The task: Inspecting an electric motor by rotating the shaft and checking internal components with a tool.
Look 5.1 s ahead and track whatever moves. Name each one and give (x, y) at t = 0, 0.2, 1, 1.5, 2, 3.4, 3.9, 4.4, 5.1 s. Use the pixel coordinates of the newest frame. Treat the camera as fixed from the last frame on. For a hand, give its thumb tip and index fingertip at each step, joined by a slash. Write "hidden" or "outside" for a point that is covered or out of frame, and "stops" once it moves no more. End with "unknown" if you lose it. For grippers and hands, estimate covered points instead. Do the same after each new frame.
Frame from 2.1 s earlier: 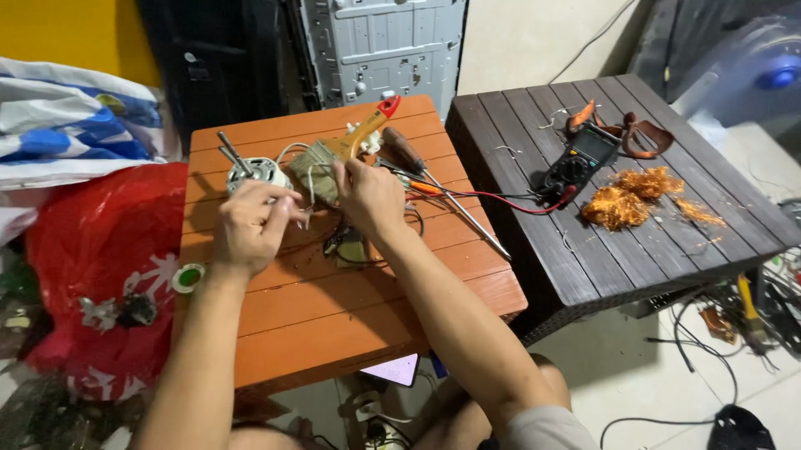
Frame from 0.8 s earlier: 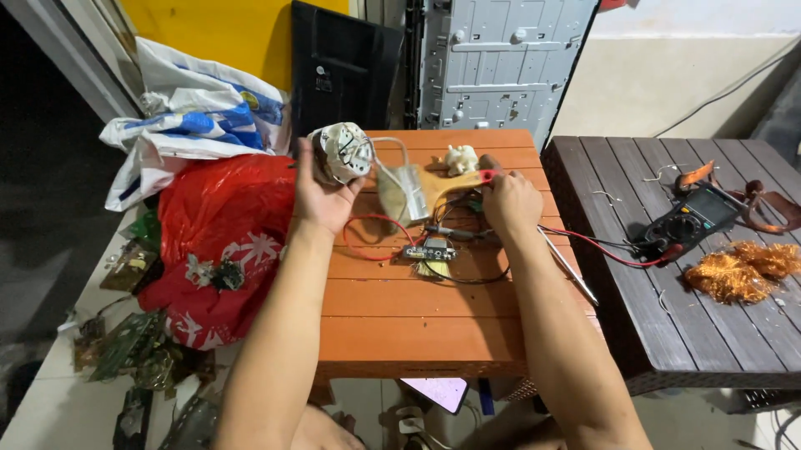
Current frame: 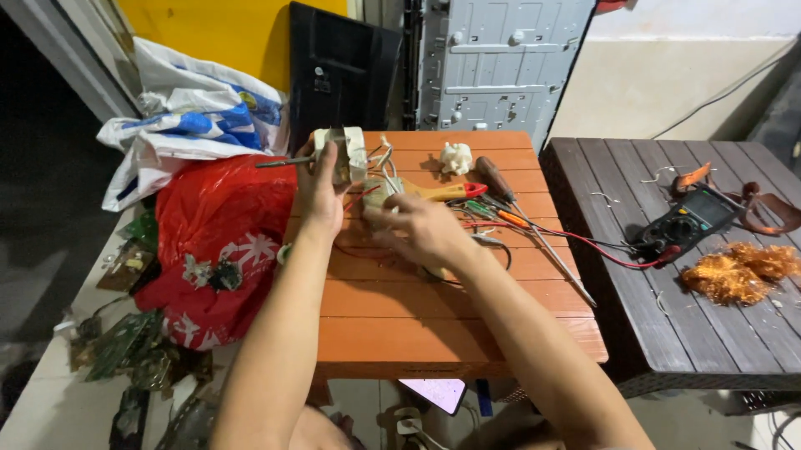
white electric motor with shaft and cord: (338, 155) (330, 154) (326, 152) (351, 155) (332, 155) (367, 192) (367, 193) (329, 168) (331, 160)
small paintbrush with orange handle: (433, 260) (433, 260) (433, 260) (433, 260) (433, 260) (433, 260) (433, 260) (433, 260) (456, 256)
left hand: (336, 138)/(319, 136) (326, 138)/(302, 138) (280, 132)/(311, 136) (301, 129)/(347, 135) (317, 129)/(315, 134) (371, 160)/(345, 163) (393, 182)/(371, 178) (289, 149)/(317, 143) (266, 147)/(309, 139)
right hand: (378, 237)/(381, 227) (388, 230)/(399, 221) (387, 217)/(387, 164) (366, 219)/(376, 180) (415, 181)/(418, 179) (465, 169)/(452, 162) (447, 212)/(444, 184) (477, 167)/(473, 162) (443, 211)/(457, 191)

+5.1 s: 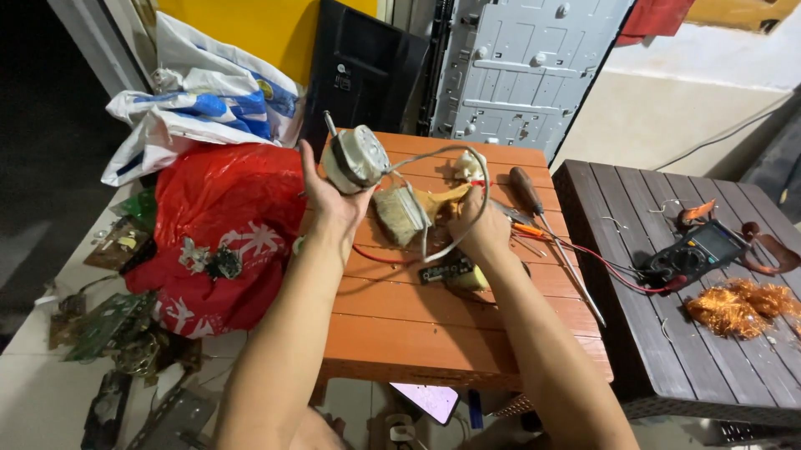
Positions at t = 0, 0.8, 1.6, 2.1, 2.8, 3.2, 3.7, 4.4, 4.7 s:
white electric motor with shaft and cord: (355, 159) (357, 159) (380, 176) (377, 171) (410, 117) (437, 105) (436, 91) (438, 89) (403, 80)
small paintbrush with orange handle: (471, 267) (498, 184) (484, 173) (417, 194) (428, 215) (442, 200) (439, 198) (436, 194) (456, 156)
left hand: (295, 138)/(333, 136) (311, 139)/(333, 140) (355, 140)/(373, 148) (348, 140)/(386, 145) (388, 121)/(441, 114) (431, 102)/(456, 124) (398, 42)/(403, 44) (444, 115)/(444, 140) (401, 114)/(408, 104)
right hand: (456, 222)/(472, 204) (492, 168)/(495, 187) (484, 163)/(477, 165) (402, 161)/(394, 163) (431, 149)/(427, 147) (466, 140)/(461, 161) (457, 137)/(443, 152) (446, 137)/(444, 149) (450, 133)/(451, 112)

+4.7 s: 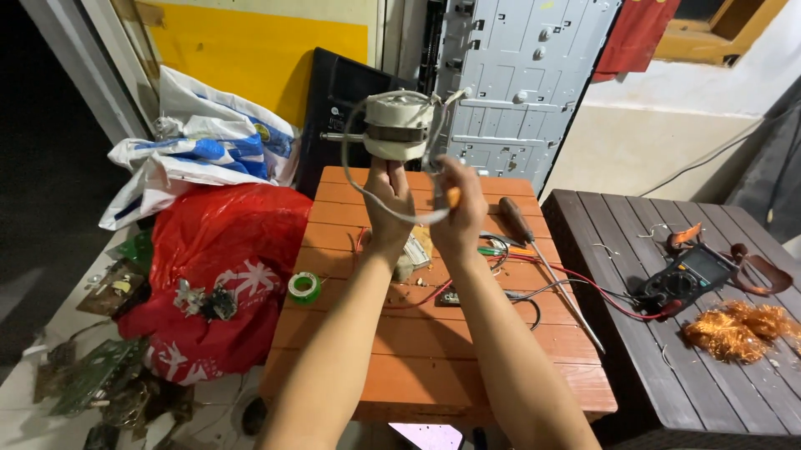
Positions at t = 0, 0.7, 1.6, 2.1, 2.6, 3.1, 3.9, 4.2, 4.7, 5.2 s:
white electric motor with shaft and cord: (399, 125) (399, 135) (398, 130) (418, 135) (428, 135) (424, 135) (404, 134) (404, 133) (420, 136) (404, 137)
small paintbrush with orange handle: (453, 198) (475, 203) (468, 181) (451, 160) (480, 173) (497, 177) (532, 135) (489, 169) (528, 121) (527, 192)
left hand: (398, 157)/(404, 147) (402, 160)/(409, 150) (405, 176)/(404, 163) (417, 168)/(434, 183) (412, 168)/(424, 181) (409, 168)/(416, 183) (390, 168)/(403, 184) (393, 170)/(408, 178) (406, 169)/(422, 182) (399, 173)/(411, 185)
right hand: (445, 172)/(445, 153) (435, 174)/(409, 146) (408, 161)/(407, 156) (448, 148)/(441, 151) (470, 160)/(466, 161) (479, 153)/(470, 144) (508, 108)/(501, 102) (413, 158)/(413, 158) (511, 98)/(506, 91) (462, 186)/(441, 161)

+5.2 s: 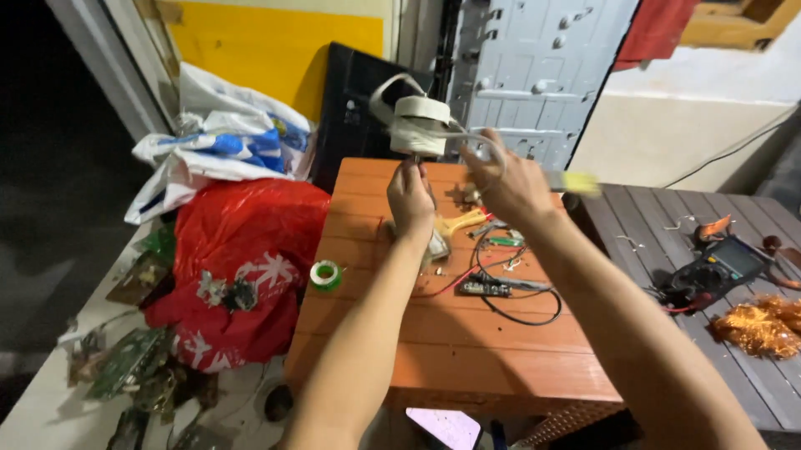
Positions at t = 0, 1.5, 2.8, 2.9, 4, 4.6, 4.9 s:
white electric motor with shaft and cord: (419, 127) (420, 109) (432, 111) (418, 121) (410, 138) (417, 124) (404, 131)
small paintbrush with orange handle: (546, 180) (474, 145) (475, 139) (441, 144) (504, 139) (496, 158) (481, 152)
left hand: (414, 164)/(427, 176) (397, 163)/(412, 166) (396, 157)/(407, 164) (394, 154)/(407, 163) (409, 174)/(414, 176) (407, 170)/(419, 173) (396, 166)/(410, 177)
right hand: (478, 175)/(457, 151) (379, 145)/(370, 122) (382, 135)/(376, 116) (345, 151)/(323, 115) (415, 97)/(424, 119) (415, 147)/(402, 129) (498, 160)/(495, 151)

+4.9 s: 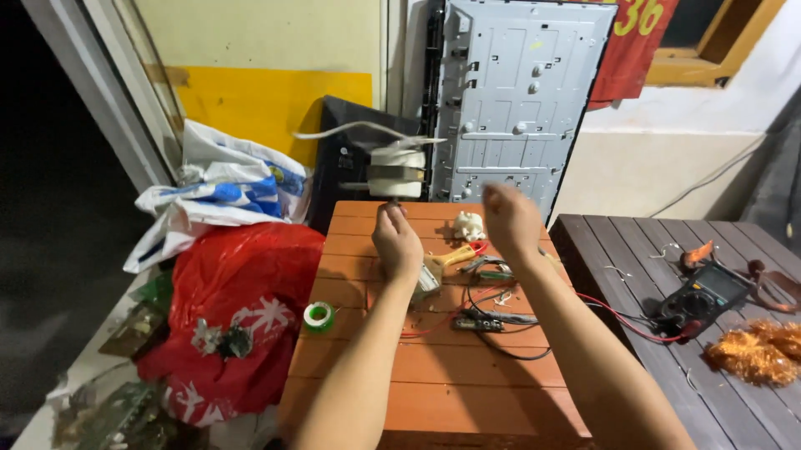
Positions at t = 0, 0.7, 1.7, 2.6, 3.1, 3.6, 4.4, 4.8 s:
white electric motor with shaft and cord: (397, 172) (413, 163) (401, 173) (379, 178) (415, 167) (396, 174) (422, 176) (388, 173)
small paintbrush with orange handle: (467, 191) (438, 181) (462, 123) (592, 208) (438, 178) (584, 225) (441, 171) (595, 228)
left hand: (390, 205)/(404, 215) (409, 210)/(409, 215) (400, 214)/(406, 215) (379, 208)/(392, 216) (397, 224)/(404, 227) (392, 211)/(401, 214) (400, 210)/(402, 201) (387, 211)/(395, 211)
right hand: (487, 197)/(483, 189) (355, 185)/(351, 180) (428, 117)/(425, 113) (518, 197)/(520, 199) (336, 195)/(337, 176) (516, 206)/(507, 201) (356, 184)/(368, 192) (523, 176)/(530, 188)

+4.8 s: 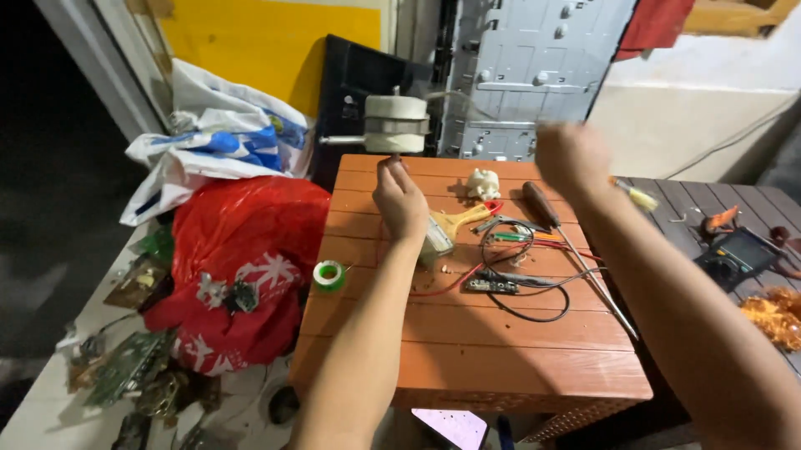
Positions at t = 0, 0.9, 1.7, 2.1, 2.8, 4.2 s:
white electric motor with shaft and cord: (396, 125) (406, 124) (417, 114) (431, 127) (396, 129) (416, 141)
small paintbrush with orange handle: (618, 188) (575, 179) (481, 122) (531, 147) (589, 175) hidden
left hand: (394, 168)/(403, 168) (399, 163)/(412, 166) (403, 163)/(412, 171) (423, 170)/(427, 170) (390, 166)/(406, 176) (417, 180)/(415, 180)
right hand: (543, 129)/(549, 143) (502, 170)/(482, 160) (387, 147)/(387, 153) (548, 84)/(542, 84) (531, 182)/(528, 193) (417, 79)/(414, 76)

